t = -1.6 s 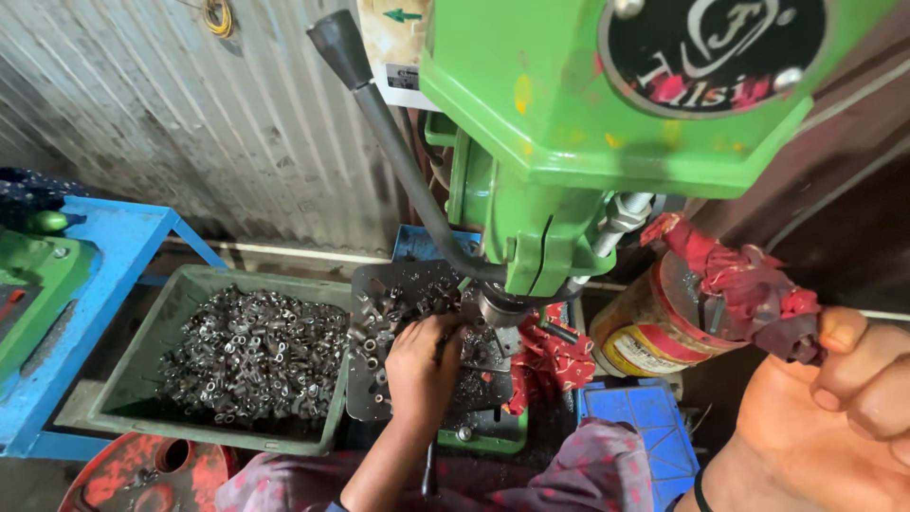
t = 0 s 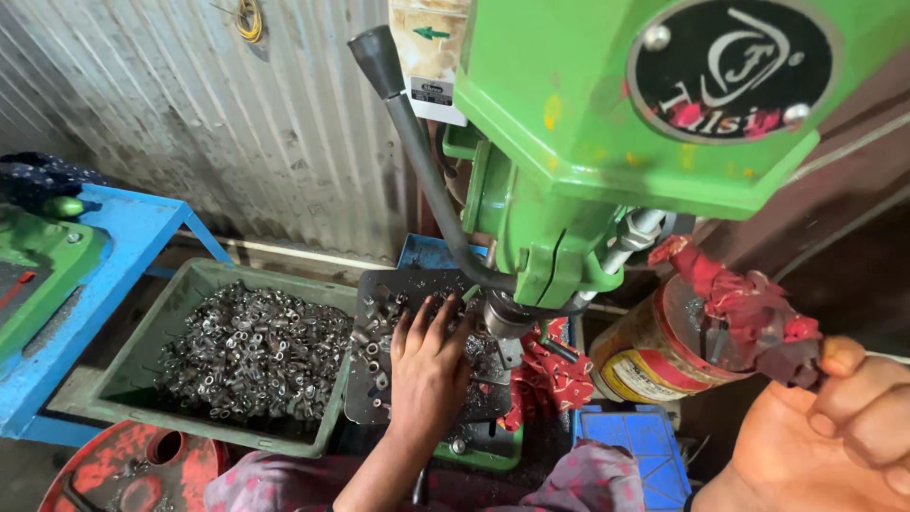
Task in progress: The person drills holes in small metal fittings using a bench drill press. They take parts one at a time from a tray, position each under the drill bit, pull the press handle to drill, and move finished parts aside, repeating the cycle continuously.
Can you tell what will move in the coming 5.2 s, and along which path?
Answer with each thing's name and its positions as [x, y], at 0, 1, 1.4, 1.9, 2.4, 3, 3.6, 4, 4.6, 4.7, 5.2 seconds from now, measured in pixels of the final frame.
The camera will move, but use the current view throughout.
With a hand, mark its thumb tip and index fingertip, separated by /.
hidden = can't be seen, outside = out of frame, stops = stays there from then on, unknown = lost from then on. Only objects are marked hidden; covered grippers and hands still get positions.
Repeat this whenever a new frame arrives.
drill press feed handle wrapped in red cloth: [749, 313] [803, 209] [830, 156] [829, 162] [754, 314] [789, 252] [796, 205] [794, 206] [752, 314] [749, 312] [812, 184]
small metal fitting: hidden hidden [379, 292] [476, 342] [475, 338] [478, 326] [471, 345] [479, 336] [481, 332] [482, 330] [479, 319]
left hand: [462, 358]/[470, 310] [403, 309]/[389, 291] [410, 301]/[407, 295] [477, 355]/[464, 330] [484, 350]/[467, 329] [471, 328]/[469, 324] [469, 353]/[460, 344] [476, 349]/[469, 332] [476, 363]/[469, 315] [470, 359]/[470, 316] [473, 340]/[475, 317]

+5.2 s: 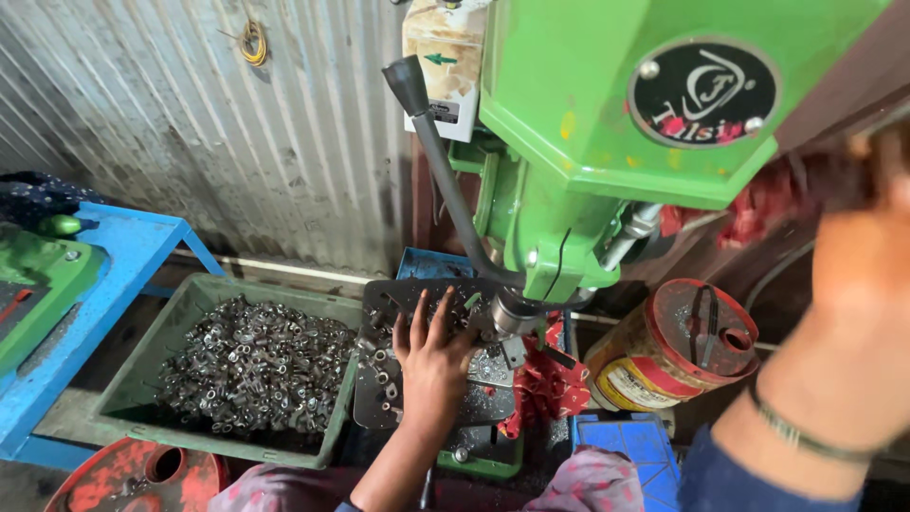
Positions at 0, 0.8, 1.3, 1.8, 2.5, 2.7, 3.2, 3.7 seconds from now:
drill press feed handle wrapped in red cloth: [782, 192] [793, 184] [795, 163] [789, 170] [776, 265] [737, 319] hidden hidden
small metal fitting: hidden hidden hidden [358, 316] [478, 328] [479, 333] [473, 336] [475, 354]
left hand: [476, 345]/[477, 322] [446, 340]/[439, 327] [371, 327]/[381, 302] [371, 329]/[369, 308] [463, 362]/[471, 326] [475, 381]/[470, 327] [471, 351]/[464, 330] [476, 361]/[473, 348]
right hand: outside/[895, 259] [885, 226]/[884, 256] [879, 151]/[887, 186] [874, 142]/[885, 183] [882, 313]/[866, 355] [877, 402]/[850, 439] unknown

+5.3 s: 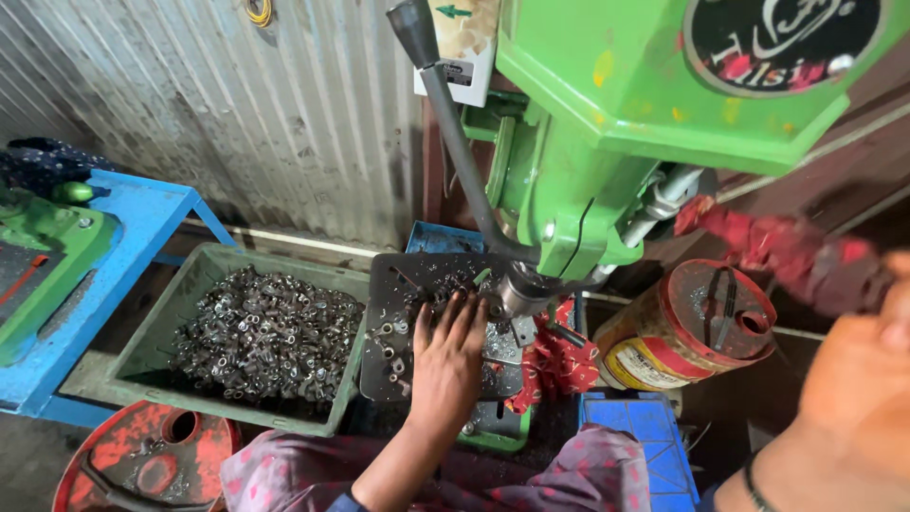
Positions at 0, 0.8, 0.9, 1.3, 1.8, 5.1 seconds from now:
small metal fitting: hidden [382, 326] [384, 323] [485, 318] [490, 312] hidden
left hand: [474, 346]/[478, 302] [384, 324]/[371, 319] [383, 320]/[371, 310] [485, 324]/[478, 312] [483, 326]/[483, 303] [449, 347]/[437, 328]

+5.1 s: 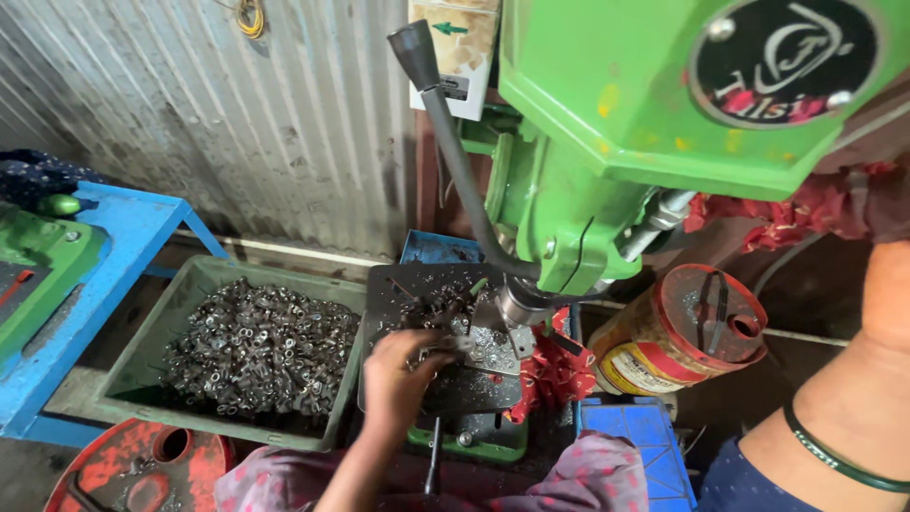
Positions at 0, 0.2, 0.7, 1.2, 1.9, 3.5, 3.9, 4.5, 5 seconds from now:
drill press feed handle wrapped in red cloth: [810, 206] [807, 209] [753, 293] [759, 290] [828, 151] [822, 186] [819, 184] [816, 186] [808, 184]
small metal fitting: [458, 346] [485, 331] [486, 329] [483, 321] [482, 333] hidden hidden hidden hidden
small metal fitting: hidden hidden hidden hidden hidden hidden [413, 299] [446, 322] [478, 332]
left hand: [446, 359]/[434, 339] [491, 344]/[475, 327] [491, 337]/[478, 317] [474, 325]/[471, 320] [474, 340]/[468, 330] [418, 315]/[415, 297] [417, 315]/[413, 296] [455, 336]/[448, 313] [488, 346]/[477, 322]
right hand: outside outside outside/[896, 428] outside/[895, 421] outside [906, 189]/[886, 245] outside/[908, 199] outside outside

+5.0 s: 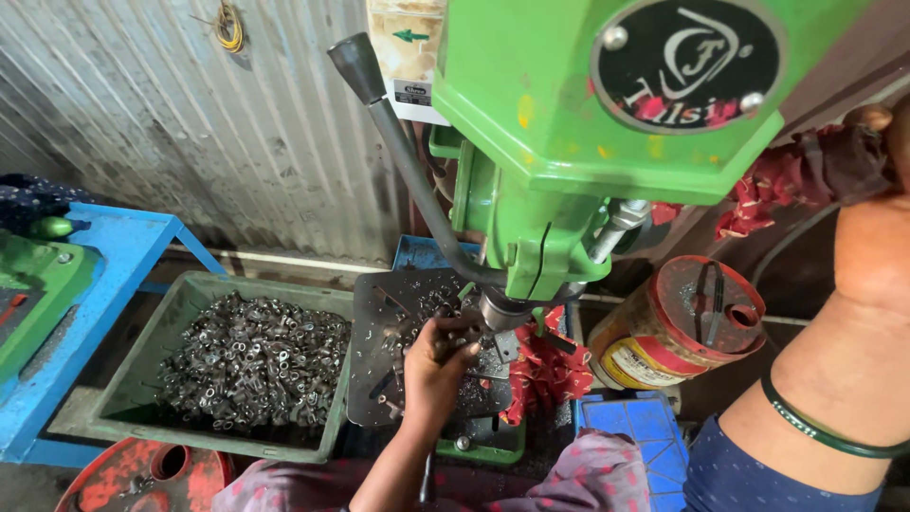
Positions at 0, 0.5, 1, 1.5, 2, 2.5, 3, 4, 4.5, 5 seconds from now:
drill press feed handle wrapped in red cloth: [782, 174] [730, 290] [740, 279] [779, 169] [772, 171] [730, 294] [738, 286] [783, 153] [789, 150] [768, 185]
small metal fitting: hidden hidden hidden hidden hidden hidden hidden [395, 336] [430, 326] [472, 333]
left hand: [479, 349]/[467, 325] [474, 346]/[464, 326] [465, 329]/[460, 322] [458, 349]/[454, 331] [460, 350]/[460, 336] [465, 353]/[464, 312] [457, 350]/[465, 313] [397, 343]/[378, 324] [434, 339]/[431, 320] [479, 350]/[469, 325]
right hand: outside/[893, 203] outside/[863, 422] outside/[873, 398] outside outside [905, 436]/[854, 445] outside/[870, 417] outside outside outside

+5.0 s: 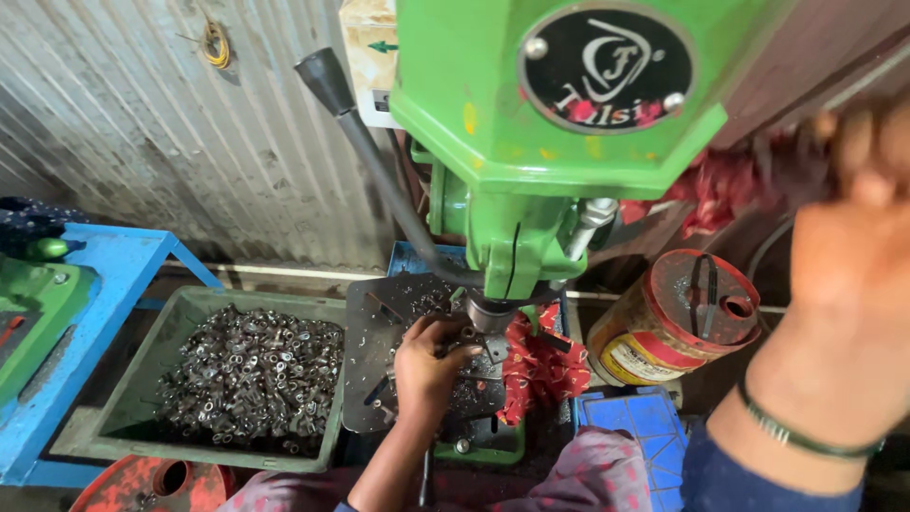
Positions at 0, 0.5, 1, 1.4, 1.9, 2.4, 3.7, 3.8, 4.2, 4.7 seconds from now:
drill press feed handle wrapped in red cloth: [739, 178] [704, 285] [743, 184] [744, 163] [742, 164] [712, 290] hidden hidden hidden hidden
small metal fitting: hidden hidden hidden hidden hidden hidden hidden hidden [391, 400] [457, 342]
left hand: [472, 352]/[462, 328] [469, 348]/[456, 324] [455, 323]/[451, 326] [448, 361]/[448, 340] [457, 355]/[454, 332] [474, 378]/[455, 318] [392, 433]/[387, 400] [393, 424]/[388, 391] [395, 426]/[387, 391] [458, 352]/[451, 328]
right hand: outside/[885, 241] [906, 442]/[846, 429] outside/[894, 233] outside [908, 169]/[897, 223] [873, 384]/[846, 417] unknown

